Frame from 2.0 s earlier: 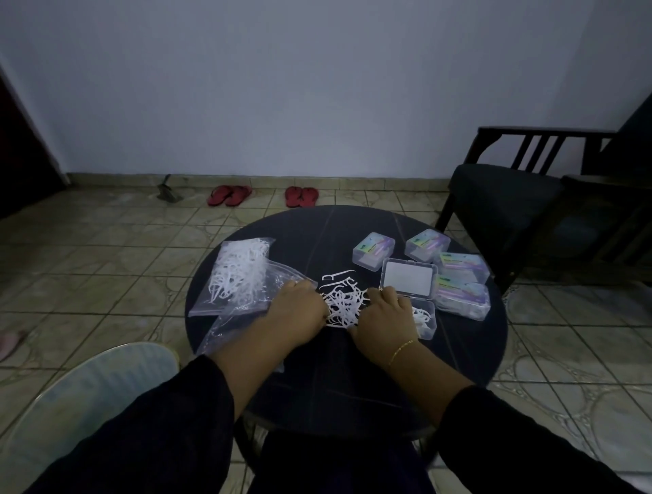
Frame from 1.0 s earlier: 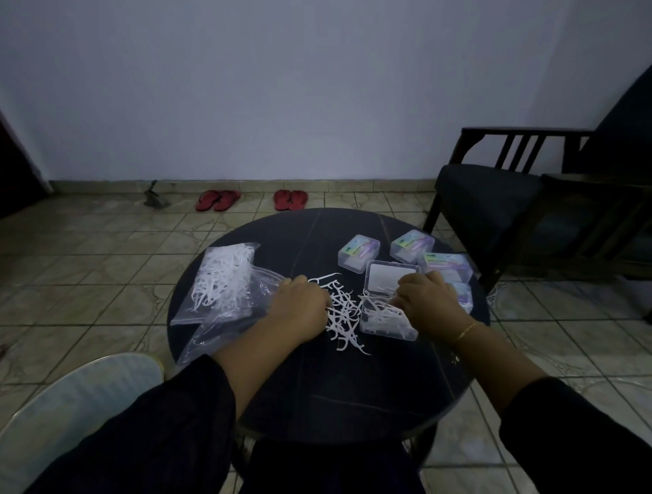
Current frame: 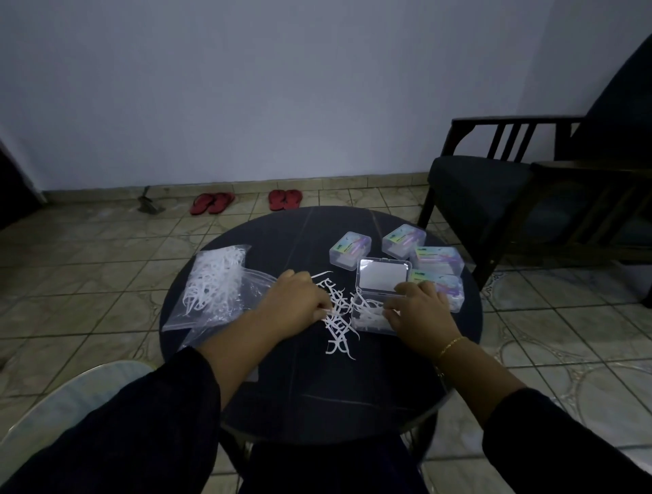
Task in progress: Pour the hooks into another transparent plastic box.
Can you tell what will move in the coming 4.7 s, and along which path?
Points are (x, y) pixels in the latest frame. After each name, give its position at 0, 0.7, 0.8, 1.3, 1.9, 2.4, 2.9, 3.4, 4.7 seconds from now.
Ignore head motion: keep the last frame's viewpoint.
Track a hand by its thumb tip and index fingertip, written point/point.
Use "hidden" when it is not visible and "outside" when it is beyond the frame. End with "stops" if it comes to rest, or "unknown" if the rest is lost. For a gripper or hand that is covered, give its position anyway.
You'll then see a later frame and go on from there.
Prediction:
bunch of white floss picks: (337, 311) (369, 307) (376, 309) (365, 310) hidden hidden hidden hidden hidden
left hand: (333, 308)/(335, 301) (363, 303)/(364, 303) (371, 307)/(369, 304) (324, 293)/(333, 290) (317, 326)/(323, 315) (304, 321)/(303, 314) (311, 326)/(317, 313) (318, 331)/(321, 318) (371, 302)/(372, 301)
right hand: (382, 306)/(380, 302) (392, 306)/(387, 297) (391, 306)/(386, 299) (376, 309)/(378, 312) (327, 331)/(350, 328) (348, 335)/(353, 318) (361, 320)/(376, 327) (376, 300)/(382, 291) (403, 303)/(401, 302)

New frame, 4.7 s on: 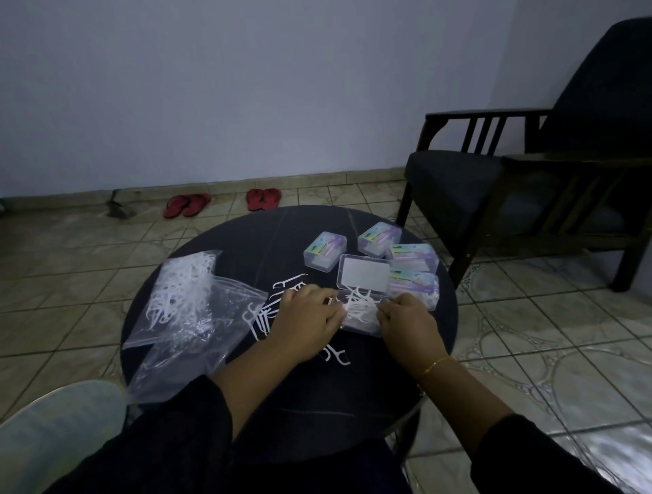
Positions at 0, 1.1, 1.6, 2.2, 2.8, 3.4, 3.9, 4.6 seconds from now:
left hand: (346, 306)/(348, 303) (363, 319)/(355, 293) (363, 319)/(365, 289) (346, 318)/(340, 280) (293, 328)/(298, 320) (255, 324)/(274, 319) (256, 325)/(286, 305) (291, 335)/(300, 325)
right hand: (378, 305)/(377, 302) (371, 307)/(364, 297) (367, 305)/(362, 290) (361, 305)/(360, 294) (319, 344)/(328, 335) (310, 344)/(328, 339) (316, 338)/(326, 330) (322, 345)/(331, 332)

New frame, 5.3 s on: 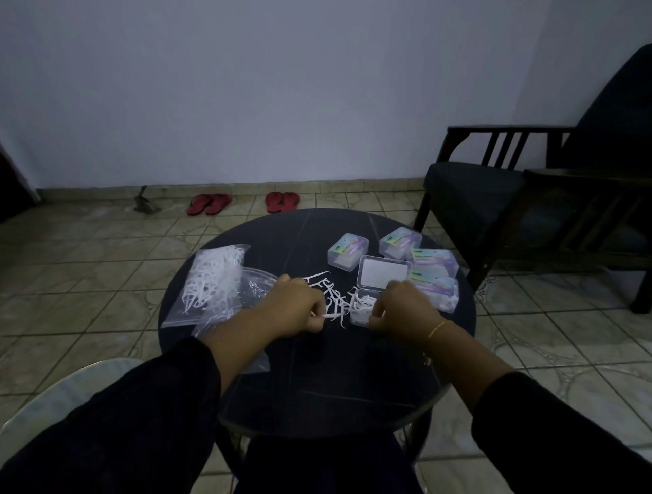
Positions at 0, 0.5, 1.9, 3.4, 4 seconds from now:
bunch of white floss picks: (330, 315) (371, 292) (378, 306) hidden hidden
left hand: (324, 321)/(321, 319) (362, 290)/(362, 287) (358, 304)/(358, 288) (362, 296)/(365, 289) (309, 299)/(322, 288)
right hand: (366, 315)/(377, 315) (392, 287)/(390, 282) (410, 296)/(411, 288) (389, 299)/(385, 289) (356, 291)/(357, 288)

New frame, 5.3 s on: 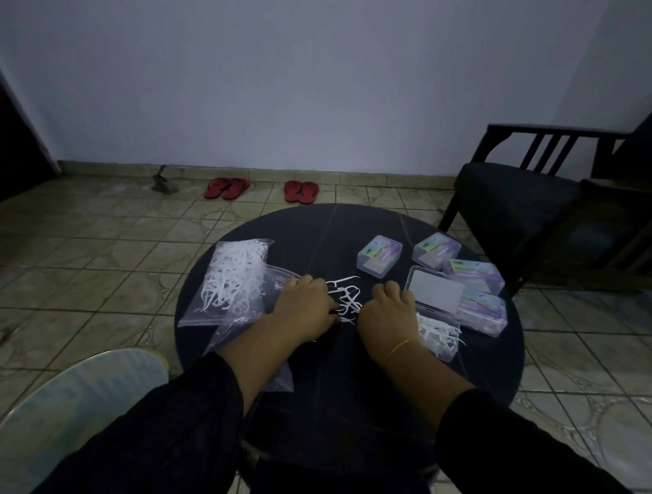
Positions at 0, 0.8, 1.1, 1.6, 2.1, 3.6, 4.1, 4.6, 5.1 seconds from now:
open clear plastic box with hinged lid: (435, 311) (435, 311) (435, 311) (435, 306) (421, 306) (415, 308) stops
bunch of white floss picks: (351, 305) (401, 288) (420, 319) (408, 319) hidden hidden hidden hidden hidden
bunch of white floss picks: hidden (366, 315) (368, 321) (361, 314) (361, 318) (365, 310) (368, 290) (428, 308) (419, 319)
left hand: (343, 312)/(341, 297) (354, 305)/(372, 283) (353, 305)/(361, 308) (340, 305)/(348, 309) (351, 316)/(355, 313) (354, 308)/(347, 305) (353, 286)/(350, 285) (411, 305)/(410, 303) (412, 320)/(414, 299)
right hand: (358, 315)/(366, 304) (409, 288)/(418, 290) (429, 314)/(437, 314) (412, 329)/(418, 299) (422, 318)/(415, 304) (385, 284)/(390, 300) (422, 299)/(412, 295) (458, 306)/(438, 303) (434, 320)/(430, 310)

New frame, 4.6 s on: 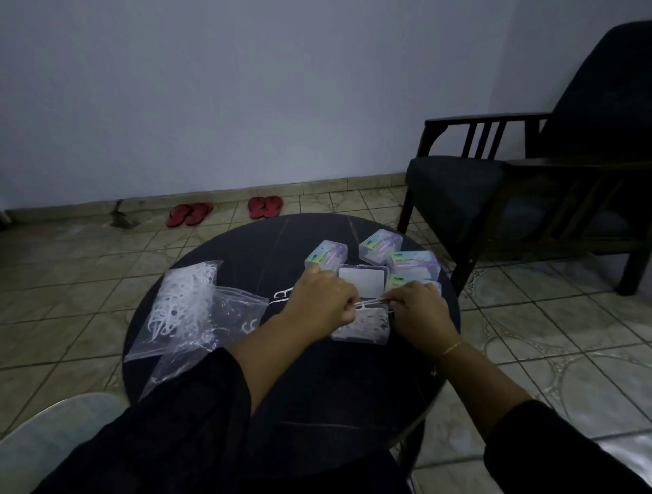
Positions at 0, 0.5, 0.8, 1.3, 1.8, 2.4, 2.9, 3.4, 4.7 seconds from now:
bunch of white floss picks: (367, 303) (360, 314) (359, 316) hidden hidden hidden hidden hidden hidden
left hand: (350, 302)/(351, 301) (352, 316)/(355, 296) (358, 317)/(353, 294) (357, 320)/(349, 291) (358, 331)/(348, 295) (345, 322)/(346, 300) (347, 321)/(349, 291) (346, 330)/(347, 310) (326, 330)/(338, 293)
right hand: (395, 295)/(379, 296) (375, 313)/(373, 304) (375, 304)/(368, 298) (378, 305)/(374, 296) (365, 323)/(363, 301) (371, 353)/(369, 339) (372, 313)/(373, 306) (365, 315)/(372, 301) (360, 307)/(362, 297)

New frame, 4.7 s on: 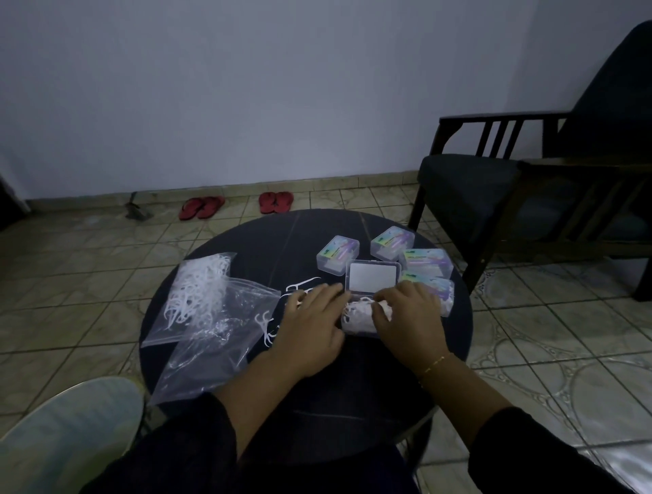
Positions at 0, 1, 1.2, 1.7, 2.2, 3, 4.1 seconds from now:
bunch of white floss picks: (302, 286) (293, 294) (296, 296) (296, 304) (299, 301) (305, 279) (369, 311)
bunch of white floss picks: (267, 328) (284, 328) (284, 329) (284, 329) (300, 325) (294, 317) (313, 305)
left hand: (338, 324)/(350, 288) (281, 318)/(287, 317) (281, 323)/(286, 321) (268, 321)/(274, 316) (294, 316)/(299, 307) (283, 324)/(281, 317) (303, 313)/(305, 300)
right hand: (372, 302)/(374, 293) (304, 294)/(303, 283) (307, 294)/(313, 286) (307, 302)/(313, 292) (307, 307)/(315, 298) (306, 288)/(320, 273) (367, 294)/(371, 277)

